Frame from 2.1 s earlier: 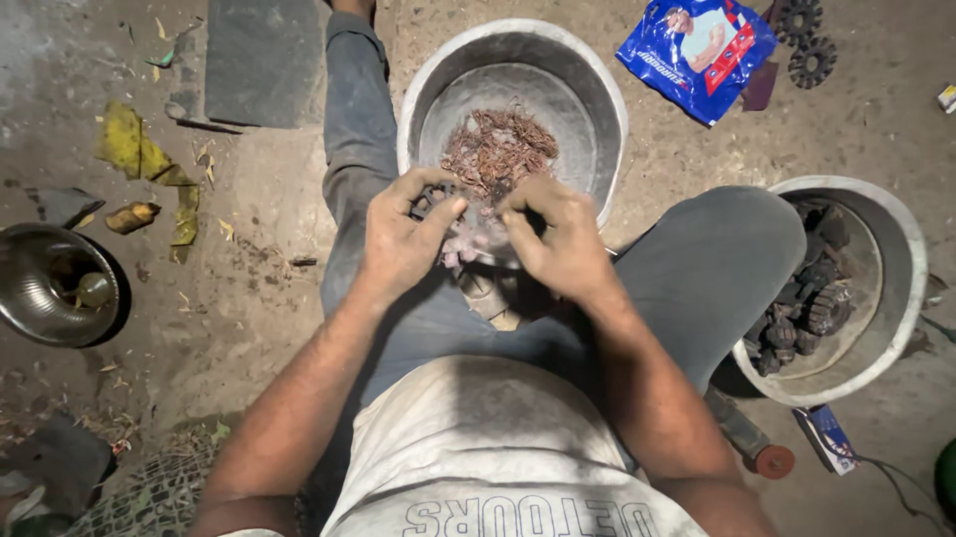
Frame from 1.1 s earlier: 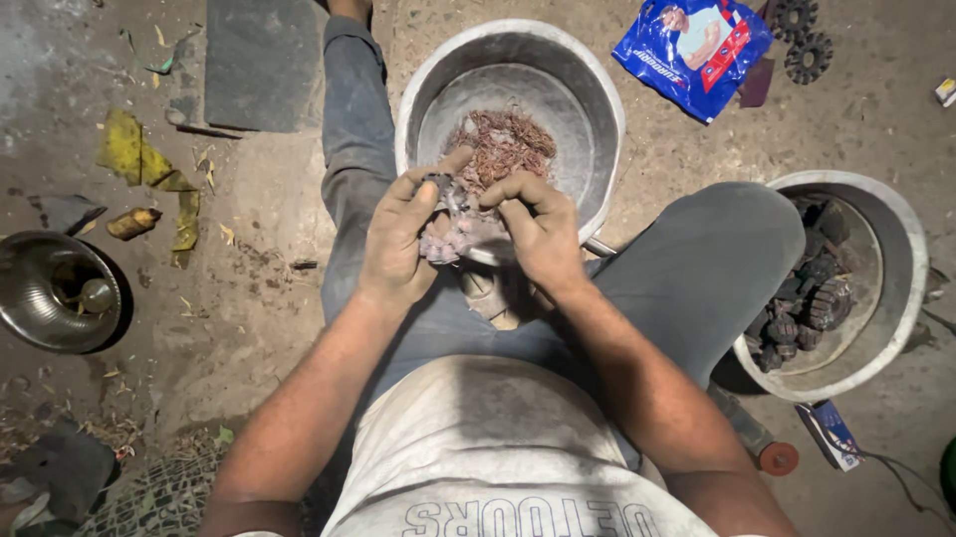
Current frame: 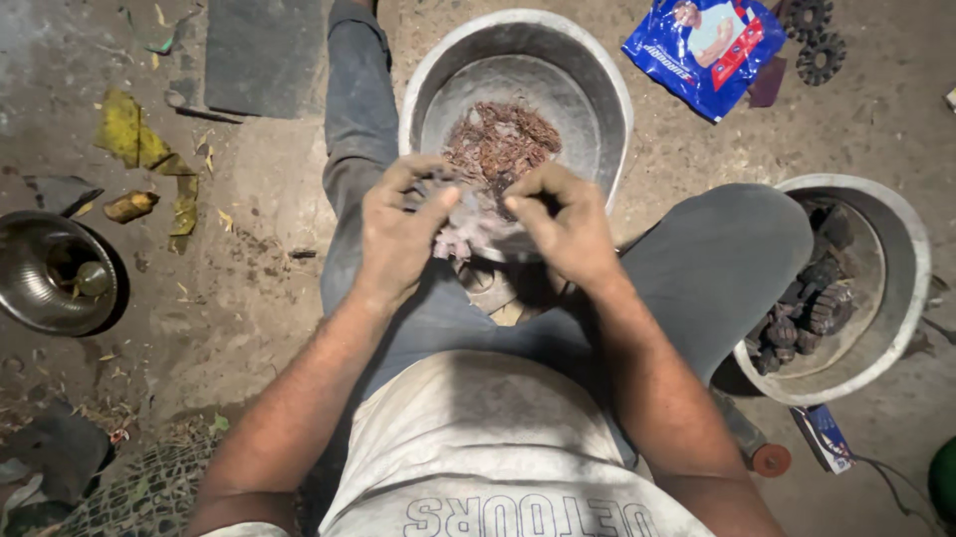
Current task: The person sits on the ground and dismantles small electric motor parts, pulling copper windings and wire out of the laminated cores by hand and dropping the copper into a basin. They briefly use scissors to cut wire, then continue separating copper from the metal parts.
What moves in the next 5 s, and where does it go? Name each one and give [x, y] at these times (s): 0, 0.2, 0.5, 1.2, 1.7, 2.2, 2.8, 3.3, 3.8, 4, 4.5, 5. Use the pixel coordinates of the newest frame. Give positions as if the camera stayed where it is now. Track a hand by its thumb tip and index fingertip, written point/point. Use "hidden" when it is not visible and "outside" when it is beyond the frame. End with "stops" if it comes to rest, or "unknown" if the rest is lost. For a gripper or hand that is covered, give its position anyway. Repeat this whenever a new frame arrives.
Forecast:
toothed motor stator core with copper windings: [456, 216] [456, 207] [464, 216] [434, 212] [324, 185] [332, 244] [337, 248] stops
thin copper wire strand: hidden [495, 207] [506, 192] [561, 164] [582, 153] [605, 161] [581, 174] [559, 185] [481, 207] [486, 202] [538, 170] hidden
left hand: [454, 189]/[443, 167] [452, 184]/[436, 165] [471, 201]/[462, 177] [442, 195]/[439, 174] [309, 151]/[293, 140] [332, 223]/[334, 218] [322, 175]/[320, 164] [548, 200]/[543, 206] [447, 101]/[463, 115] [439, 101]/[441, 102] [311, 116]/[350, 140] [521, 185]/[518, 170]
right hand: [515, 204]/[518, 203] [513, 219]/[520, 219] [523, 196]/[528, 197] [575, 162]/[578, 162] [610, 155]/[606, 137] [620, 153]/[627, 142] [548, 188]/[545, 185] [579, 182]/[580, 156] [490, 217]/[486, 194] [502, 208]/[498, 197] [556, 171]/[551, 169] [527, 190]/[522, 186]

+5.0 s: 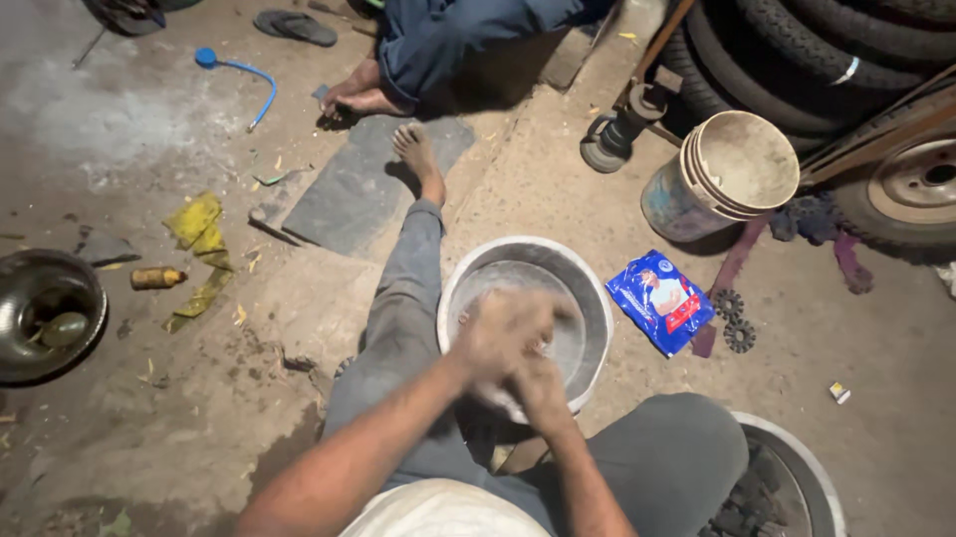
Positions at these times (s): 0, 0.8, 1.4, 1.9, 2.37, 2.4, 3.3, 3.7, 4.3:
thin copper wire strand: hidden hidden [539, 341] [546, 337] [567, 335] [566, 335] [532, 359] [556, 346] hidden
left hand: [533, 347]/[532, 337] [493, 298]/[515, 309] [522, 328]/[513, 323] [536, 361]/[534, 356] [565, 374]/[569, 361] [572, 351]/[581, 341] [538, 343]/[557, 360] [483, 312]/[488, 316] [386, 339]/[359, 317]
right hand: [523, 362]/[519, 359] [486, 392]/[488, 377] [543, 355]/[542, 342] [552, 342]/[546, 338] [567, 342]/[568, 334] [557, 348]/[558, 338] [531, 353]/[537, 324] [581, 336]/[573, 326] [596, 331]/[624, 312]

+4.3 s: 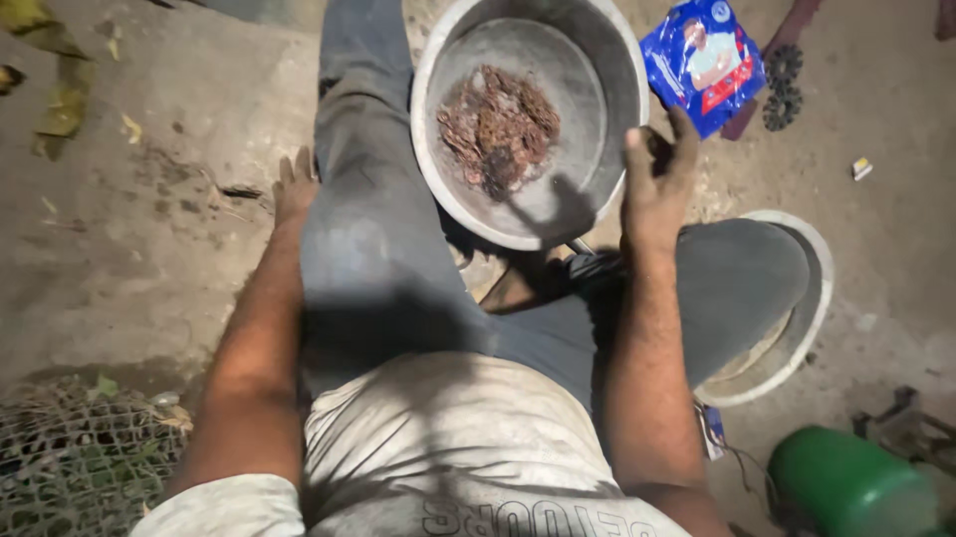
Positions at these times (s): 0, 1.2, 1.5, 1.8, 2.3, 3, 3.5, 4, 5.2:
toothed motor stator core with copper windings: hidden [298, 196] [326, 128] [502, 191] [494, 192] [510, 176] [544, 184] [533, 184] [520, 219]
left hand: [345, 149]/[301, 118] [310, 168]/[288, 181] [313, 122]/[299, 116] [477, 178]/[471, 161] [480, 172]/[472, 150] [492, 168]/[485, 141] [513, 183]/[515, 157] [517, 180]/[511, 159] [518, 182]/[514, 166]
right hand: [632, 130]/[672, 99] [580, 157]/[586, 145] [530, 180]/[533, 157] [543, 207]/[524, 159] [539, 187]/[532, 193] [624, 163]/[617, 144] [548, 185]/[549, 157] [537, 189]/[545, 148] [540, 213]/[539, 169]

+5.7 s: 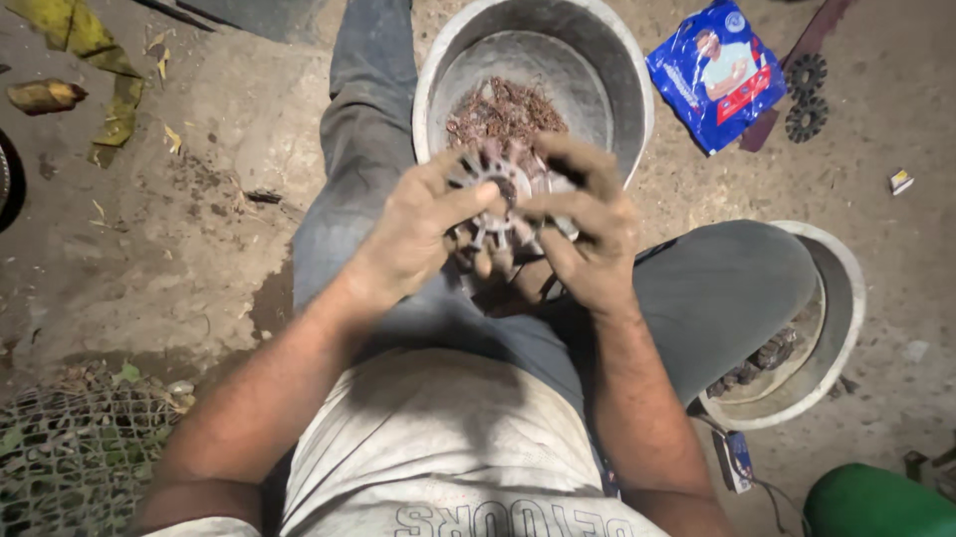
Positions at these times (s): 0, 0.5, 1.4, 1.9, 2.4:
toothed motor stator core with copper windings: [490, 200] [484, 167] [475, 165] [488, 165] [507, 175]
left hand: [485, 176]/[498, 154] [489, 181]/[464, 147] [478, 165]/[462, 133] [500, 170]/[483, 144] [518, 188]/[505, 150]
right hand: [542, 217]/[543, 186] [520, 200]/[520, 187] [540, 178]/[547, 160] [526, 181]/[538, 175] [536, 176]/[550, 176]

